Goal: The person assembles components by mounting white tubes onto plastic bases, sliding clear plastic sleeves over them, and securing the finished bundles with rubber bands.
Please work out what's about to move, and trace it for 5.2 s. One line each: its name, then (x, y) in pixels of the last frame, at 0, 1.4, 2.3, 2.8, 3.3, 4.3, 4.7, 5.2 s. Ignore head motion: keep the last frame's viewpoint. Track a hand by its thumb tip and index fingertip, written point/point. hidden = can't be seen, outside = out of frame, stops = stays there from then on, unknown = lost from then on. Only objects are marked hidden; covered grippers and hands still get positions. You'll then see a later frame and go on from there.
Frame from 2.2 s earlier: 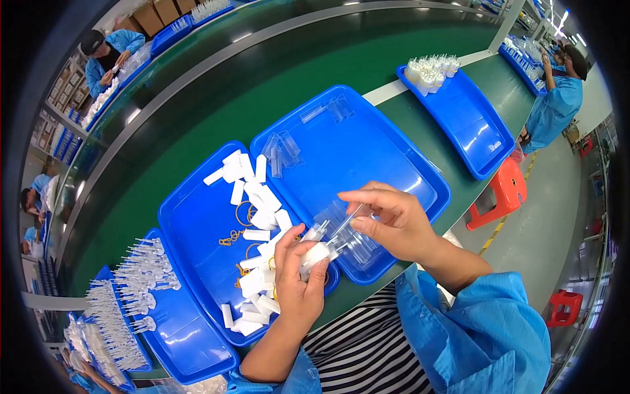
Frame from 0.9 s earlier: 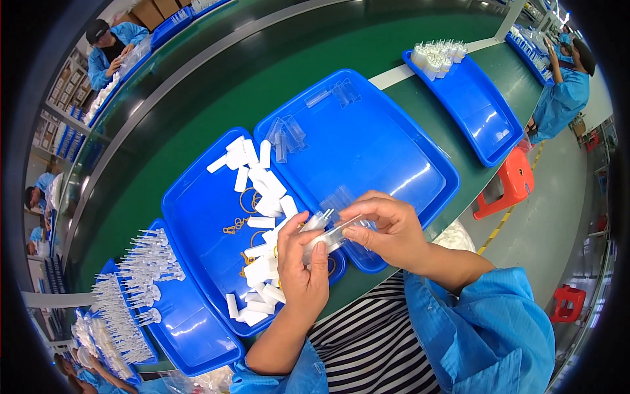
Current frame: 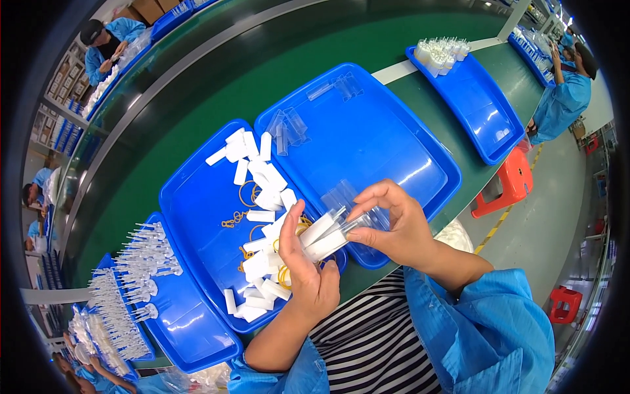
white tube assembly on plastic base: (322, 238) (305, 296) (250, 293) (298, 285) (286, 278) (333, 260) (345, 260) (359, 252)
yellow rubber band: hidden hidden hidden (268, 289) (312, 296) (333, 262) (344, 263) (363, 252)
left hand: (328, 261)/(292, 213) (318, 312)/(311, 290) (265, 295)/(245, 287) (308, 290)/(244, 255) (301, 281)/(222, 250) (342, 275)/(319, 238) (366, 272)/(336, 241) (379, 264)/(349, 229)
right hand: (349, 238)/(356, 199) (316, 341)/(251, 302) (252, 268)/(241, 268) (277, 259)/(247, 263) (360, 279)/(326, 274) (342, 268)/(329, 242) (353, 253)/(346, 234) (366, 234)/(349, 224)

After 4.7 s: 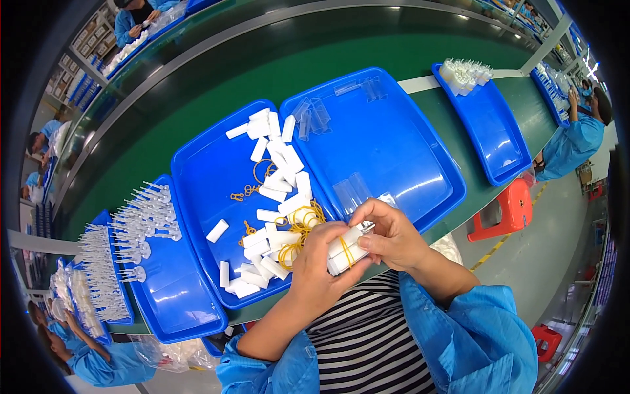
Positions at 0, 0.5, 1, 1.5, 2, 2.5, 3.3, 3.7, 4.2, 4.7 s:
white tube assembly on plastic base: (345, 250) (361, 245) (348, 262) (481, 88) (487, 79) (477, 76) (484, 81) (468, 76) hidden hidden
yellow rubber band: (346, 250) (366, 243) (357, 261) hidden hidden hidden hidden hidden hidden hidden
round plastic base with prongs: (143, 249) (143, 249) (143, 249) (143, 249) (143, 249) (143, 249) (158, 269) (162, 292) (193, 306) (244, 307)
white tube: (269, 216) (269, 216) (269, 216) (269, 216) (269, 216) (269, 216) (269, 216) (269, 216) (268, 208) (257, 222)
left hand: (366, 264)/(344, 228) (378, 259)/(357, 219) (347, 265)/(322, 221) (327, 328)/(277, 257) (195, 305)/(176, 286) (157, 265)/(150, 256) (163, 273)/(156, 265) (165, 295)/(159, 291) (201, 310)/(190, 307) (258, 308)/(249, 298)
right hand: (358, 242)/(353, 223) (372, 226)/(357, 214) (366, 251)/(353, 240) (485, 80)/(494, 77) (486, 70)/(496, 72) (478, 66)/(484, 69) (481, 69)/(483, 73) (467, 59)/(475, 53) (278, 209)/(269, 199) (262, 230)/(256, 222)

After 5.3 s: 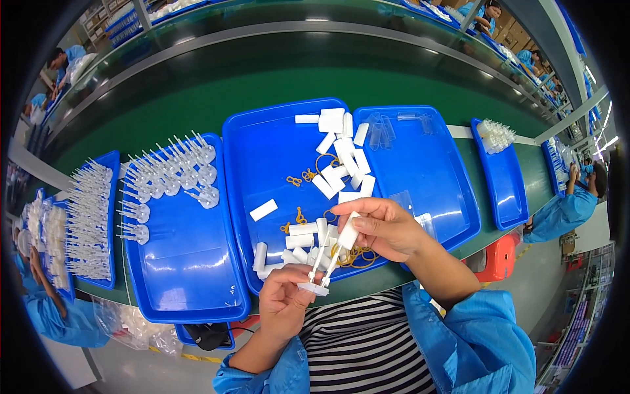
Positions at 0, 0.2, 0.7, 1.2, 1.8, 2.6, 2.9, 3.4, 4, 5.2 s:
round plastic base with prongs: (313, 288) (317, 280) (314, 290) (318, 297) (312, 298) (271, 305) (289, 302) (319, 300) (322, 301) (312, 303)
white tube: (349, 230) (348, 235) (350, 250) (341, 282) (333, 289) (283, 284) (302, 281) (332, 283) (339, 285) hidden
white tube: (263, 210) (263, 210) (263, 210) (263, 210) (263, 210) (281, 212) (305, 231) (335, 253) (335, 275) (333, 290)
left hand: (312, 291)/(303, 278) (312, 287)/(307, 271) (310, 296)/(302, 281) (314, 303)/(309, 285) (310, 302)/(310, 286) (281, 308)/(272, 300) (301, 303)/(295, 297) (323, 305)/(323, 295) (328, 302)/(322, 291) (314, 307)/(310, 292)
right hand: (355, 222)/(333, 209) (355, 227)/(336, 213) (361, 245)/(356, 235) (350, 280)/(352, 272) (333, 299)/(326, 287) (286, 220)/(275, 211) (315, 236)/(298, 232) (343, 250)/(328, 243) (344, 271)/(335, 260) (335, 304)/(323, 289)

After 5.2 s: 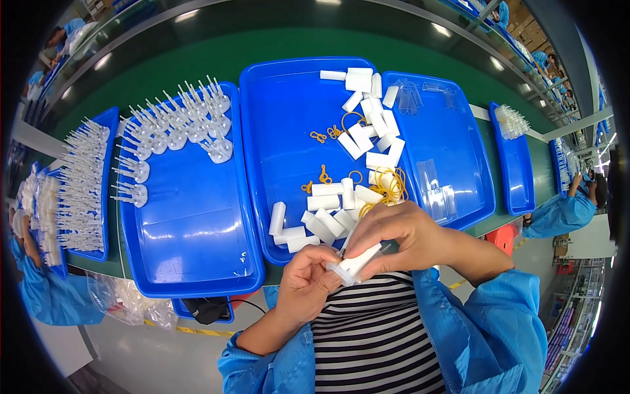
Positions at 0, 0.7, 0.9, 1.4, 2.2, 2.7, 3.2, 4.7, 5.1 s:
round plastic base with prongs: (341, 273) (339, 282) (326, 280) (332, 275) (362, 276) (362, 277) (353, 293) (347, 279) (354, 278)
white tube: hidden (362, 264) (348, 263) hidden hidden hidden hidden hidden hidden
white tube: (360, 259) (351, 260) (337, 258) (344, 254) (376, 257) (379, 261) (373, 279) (364, 259) (370, 259)
white tube: (328, 189) (328, 189) (323, 189) (333, 191) (379, 224) (378, 239) (358, 277) hidden hidden
white tube: (323, 202) (323, 202) (323, 202) (323, 202) (323, 202) (323, 202) (323, 202) (360, 225) (366, 233)
left hand: (336, 278)/(333, 261) (339, 287)/(333, 271) (325, 286)/(320, 272) (330, 280)/(328, 267) (359, 281)/(365, 269) (359, 285)/(368, 273) (353, 293)/(345, 279) (346, 283)/(348, 271) (353, 282)/(358, 273)
right hand: (363, 274)/(353, 257) (357, 243)/(350, 226) (336, 194)/(332, 183) (346, 190)/(336, 183) (388, 227)/(379, 215) (385, 236)/(375, 223) (373, 273)/(367, 265) (373, 223)/(369, 216) (386, 237)/(373, 231)

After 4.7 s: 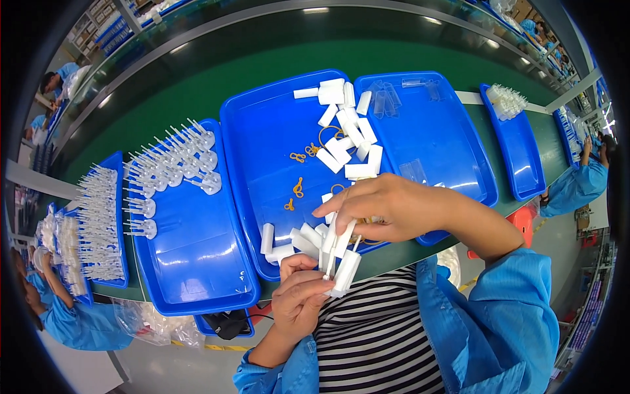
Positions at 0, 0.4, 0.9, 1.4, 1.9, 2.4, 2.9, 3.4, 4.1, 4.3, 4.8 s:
round plastic base with prongs: (334, 291) (340, 289) (339, 293) (330, 303) (307, 320) (311, 308) (336, 302) (349, 295) (359, 281) (369, 266) (394, 205)
white tube: (342, 237) (347, 246) (345, 257) (334, 286) (304, 295) hidden hidden hidden hidden hidden hidden
white tube: (267, 238) (267, 238) (267, 238) (267, 238) (268, 241) (293, 227) (333, 228) (351, 229) (370, 259) (379, 248) (413, 198)
left hand: (334, 294)/(333, 283) (341, 293)/(344, 284) (342, 295)/(338, 284) (333, 305)/(320, 291) (318, 319)/(301, 313) (319, 309)/(308, 301) (343, 305)/(336, 294) (354, 301)/(349, 289) (366, 288)/(350, 263) (368, 273)/(366, 242) (400, 216)/(401, 175)
right hand: (352, 235)/(346, 229) (366, 247)/(351, 244) (352, 256)/(340, 244) (341, 285)/(331, 273) (281, 238)/(269, 234) (308, 222)/(292, 220) (346, 223)/(328, 221) (367, 221)/(349, 219) (384, 257)/(377, 244) (398, 243)/(394, 229) (423, 206)/(421, 186)

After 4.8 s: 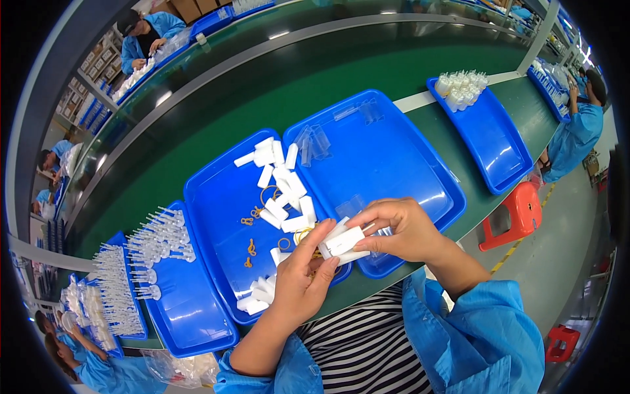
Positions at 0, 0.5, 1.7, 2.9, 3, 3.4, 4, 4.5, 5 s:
round plastic base with prongs: (327, 251) (333, 248) (317, 245) (321, 252) (321, 252) (320, 250) (314, 247) stops
white tube: (344, 241) (347, 237) (323, 232) hidden hidden hidden hidden hidden hidden
clear plastic sleeve: hidden hidden hidden (370, 216) (369, 219) (363, 222) (350, 231) (343, 230) (341, 230)
left hand: (337, 259)/(329, 222) (353, 248)/(346, 226) (333, 238)/(324, 226) (344, 248)/(338, 234) (344, 248)/(338, 234) (344, 247)/(336, 233) (329, 242)/(329, 238) (328, 242)/(326, 236) (327, 241)/(325, 234)
right hand: (359, 246)/(352, 227) (357, 245)/(358, 230) (370, 177)/(370, 169) (378, 215)/(367, 193) (374, 218)/(365, 195) (367, 225)/(361, 201) (357, 233)/(353, 214) (354, 228)/(351, 213) (350, 232)/(351, 215)

